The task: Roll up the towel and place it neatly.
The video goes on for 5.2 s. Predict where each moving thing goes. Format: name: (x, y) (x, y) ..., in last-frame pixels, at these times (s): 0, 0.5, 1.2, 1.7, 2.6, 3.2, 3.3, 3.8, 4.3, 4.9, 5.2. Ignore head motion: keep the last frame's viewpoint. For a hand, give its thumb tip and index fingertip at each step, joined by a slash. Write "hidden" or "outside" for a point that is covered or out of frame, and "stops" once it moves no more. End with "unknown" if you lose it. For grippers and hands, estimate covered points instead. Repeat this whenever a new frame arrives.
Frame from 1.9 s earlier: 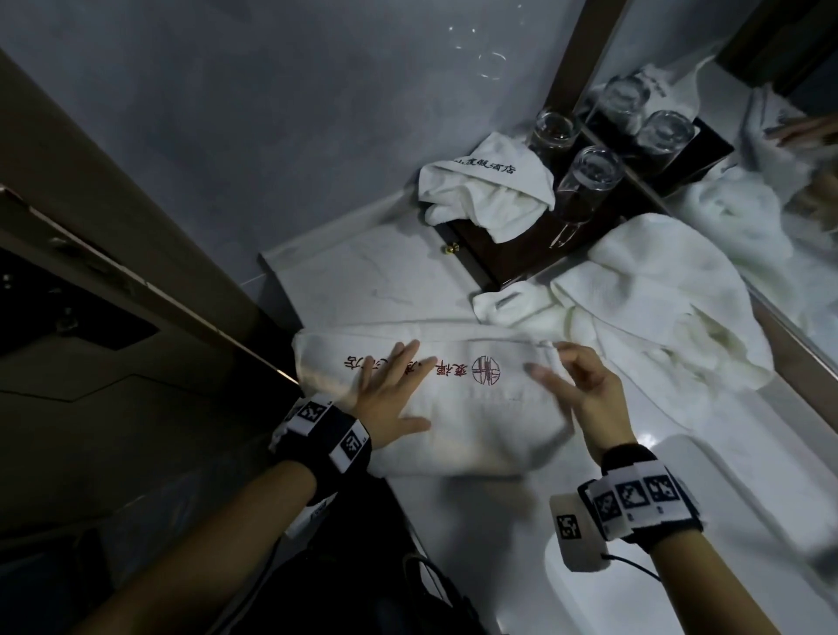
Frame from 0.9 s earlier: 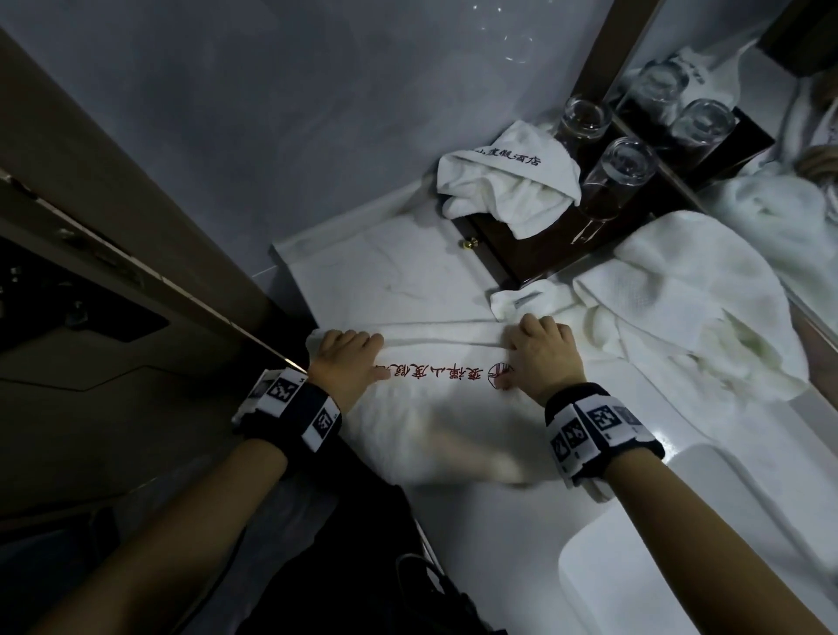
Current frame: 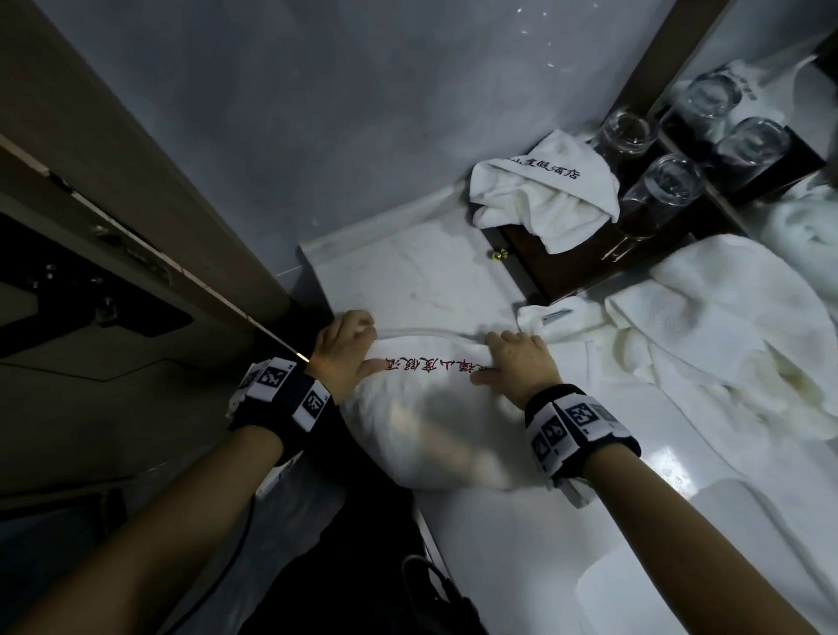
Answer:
white towel with red lettering: (452, 408) (452, 405) (442, 386) (463, 396) (428, 365) (438, 372) (439, 371) (439, 382) (448, 397) (446, 415) (446, 418)
left hand: (387, 360)/(372, 339) (384, 294)/(411, 285) (405, 333)/(421, 304) (430, 303)/(437, 293) (379, 332)/(389, 299) (453, 444)/(440, 335) (451, 444)/(443, 333) (459, 483)/(465, 410) (446, 535)/(463, 460) (436, 496)/(434, 491) (463, 495)/(460, 492)
right hand: (471, 373)/(486, 336) (499, 390)/(527, 349) (504, 436)/(523, 385) (531, 403)/(543, 363) (457, 443)/(450, 429) (473, 431)/(502, 362) (471, 431)/(501, 366) (469, 438)/(499, 379) (500, 471)/(506, 442) (535, 464)/(540, 440) (490, 533)/(528, 455)

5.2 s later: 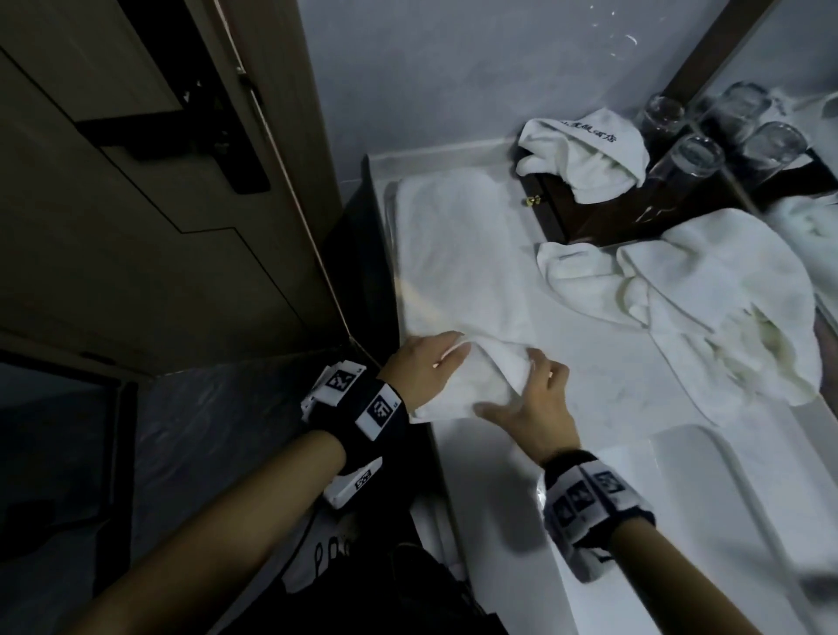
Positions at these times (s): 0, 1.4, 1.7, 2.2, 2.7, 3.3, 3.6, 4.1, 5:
white towel with red lettering: (462, 295) (464, 291) (457, 297) (457, 298) (456, 297) (457, 291) (457, 292) (456, 286) (455, 273)
left hand: (465, 345)/(461, 353) (419, 398)/(436, 391) (399, 394)/(414, 361) (411, 367)/(399, 374) (410, 395)/(431, 383) (411, 383)/(430, 373) (421, 368)/(425, 340) (417, 326)/(393, 315) (417, 345)/(430, 314)
right hand: (477, 405)/(524, 353) (484, 442)/(486, 383) (505, 423)/(491, 391) (501, 360)/(517, 387) (502, 374)/(495, 345) (505, 409)/(491, 367) (503, 368)/(501, 344) (493, 322)/(529, 321) (497, 352)/(488, 313)

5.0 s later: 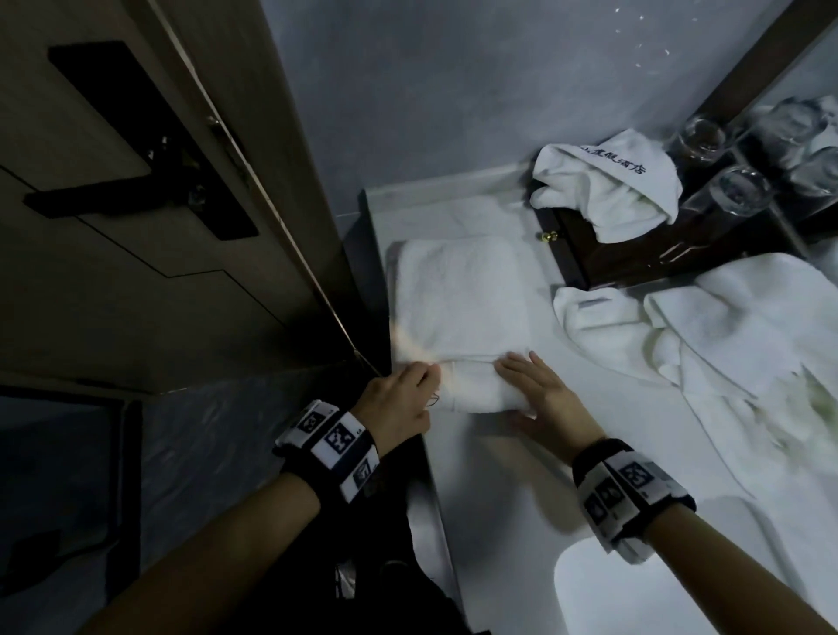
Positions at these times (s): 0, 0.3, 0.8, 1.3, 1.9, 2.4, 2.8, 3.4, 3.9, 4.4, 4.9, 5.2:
white towel with red lettering: (462, 330) (465, 326) (464, 315) (463, 333) (456, 328) (465, 353) (466, 347) (474, 325) (471, 287) (478, 202) (485, 197) (491, 193)
left hand: (421, 415)/(435, 376) (426, 395)/(430, 350) (421, 333)/(420, 320) (413, 345)/(407, 331) (407, 396)/(412, 360) (421, 404)/(423, 355) (421, 373)/(428, 341) (419, 386)/(430, 326) (421, 335)/(427, 261) (433, 207)/(459, 182) (438, 235)/(460, 190) (452, 231)/(468, 175)
right hand: (510, 419)/(500, 373) (508, 389)/(498, 352) (499, 326)/(516, 326) (501, 328)/(523, 340) (484, 384)/(489, 339) (503, 410)/(494, 352) (499, 363)/(503, 323) (516, 299)/(554, 286) (506, 269)/(518, 291) (512, 176)/(511, 223) (520, 180)/(487, 217) (499, 213)/(494, 230)

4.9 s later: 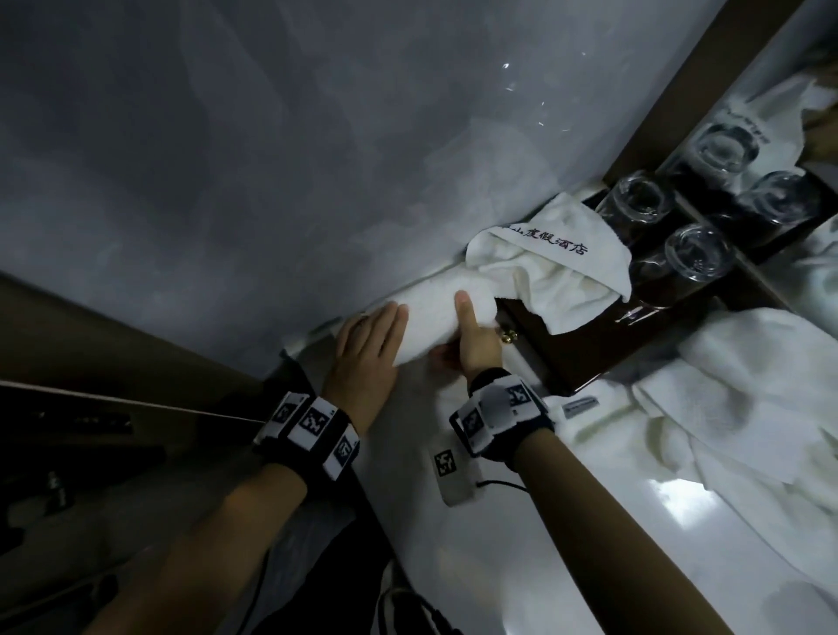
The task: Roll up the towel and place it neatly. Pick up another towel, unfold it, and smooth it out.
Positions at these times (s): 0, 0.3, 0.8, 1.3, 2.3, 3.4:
white towel with red lettering: (426, 312) (431, 316) (419, 334) (422, 342) stops
white towel with red lettering: (740, 416) (740, 416) (740, 416) (740, 416) (687, 435) (485, 517)
left hand: (386, 377)/(395, 322) (400, 377)/(399, 311) (352, 401)/(335, 344) (484, 447)/(503, 409) (640, 491)/(613, 402) (328, 520)/(362, 532)
right hand: (458, 290)/(434, 330) (447, 339)/(447, 357) (468, 382)/(469, 369) (582, 452)/(573, 438) (649, 464)/(670, 430) (563, 375)/(586, 332)

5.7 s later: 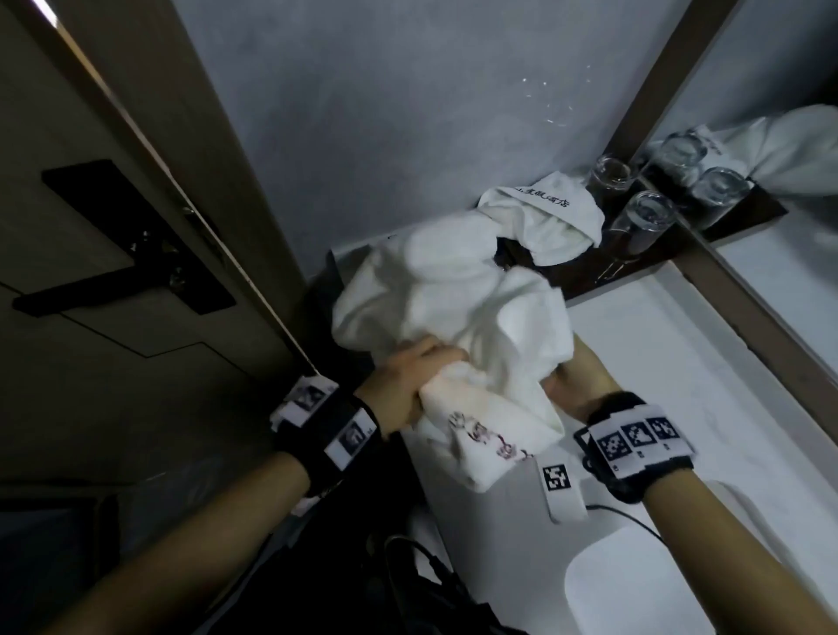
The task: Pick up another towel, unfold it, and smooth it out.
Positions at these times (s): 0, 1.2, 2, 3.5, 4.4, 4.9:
white towel with red lettering: (458, 340) (486, 388) (475, 356) (479, 367) (459, 365) (463, 343)
left hand: (441, 390)/(468, 360) (382, 300)/(392, 273) (420, 270)/(412, 262) (416, 377)/(422, 362) (507, 559)/(525, 513) (418, 374)/(408, 372)
right hand: (540, 329)/(526, 330) (526, 312)/(531, 299) (485, 258)/(492, 256) (525, 542)/(503, 422) (524, 445)/(535, 448) (537, 483)/(523, 433)

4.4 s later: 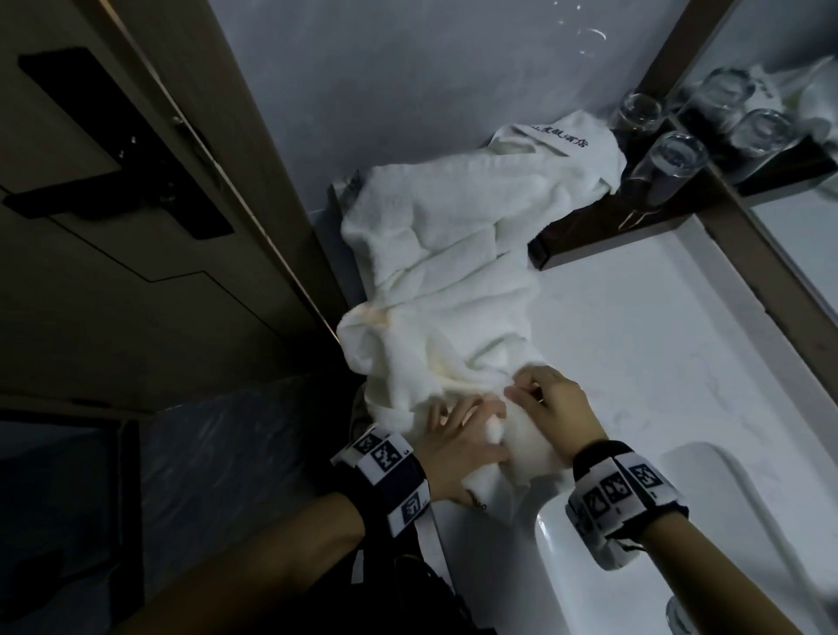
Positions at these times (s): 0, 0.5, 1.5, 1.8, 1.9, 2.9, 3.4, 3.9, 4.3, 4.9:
white towel with red lettering: (452, 308) (453, 279) (435, 266) (430, 241) (432, 231) (449, 255) (445, 236) (456, 288) (459, 318) (478, 351)
left hand: (480, 494)/(503, 453) (402, 304)/(392, 301) (284, 232)/(286, 221) (295, 166)/(294, 172) (305, 153)/(300, 160) (368, 350)/(357, 313) (291, 255)/(310, 258) (319, 318)/(316, 343) (341, 374)/(324, 351) (384, 324)/(384, 303)
right hand: (509, 389)/(520, 393) (517, 424)/(509, 377) (592, 272)/(587, 272) (569, 200)/(568, 199) (582, 181)/(582, 184) (509, 333)/(520, 309) (581, 250)/(587, 259) (606, 321)/(613, 346) (594, 393)/(604, 395) (590, 321)/(598, 334)

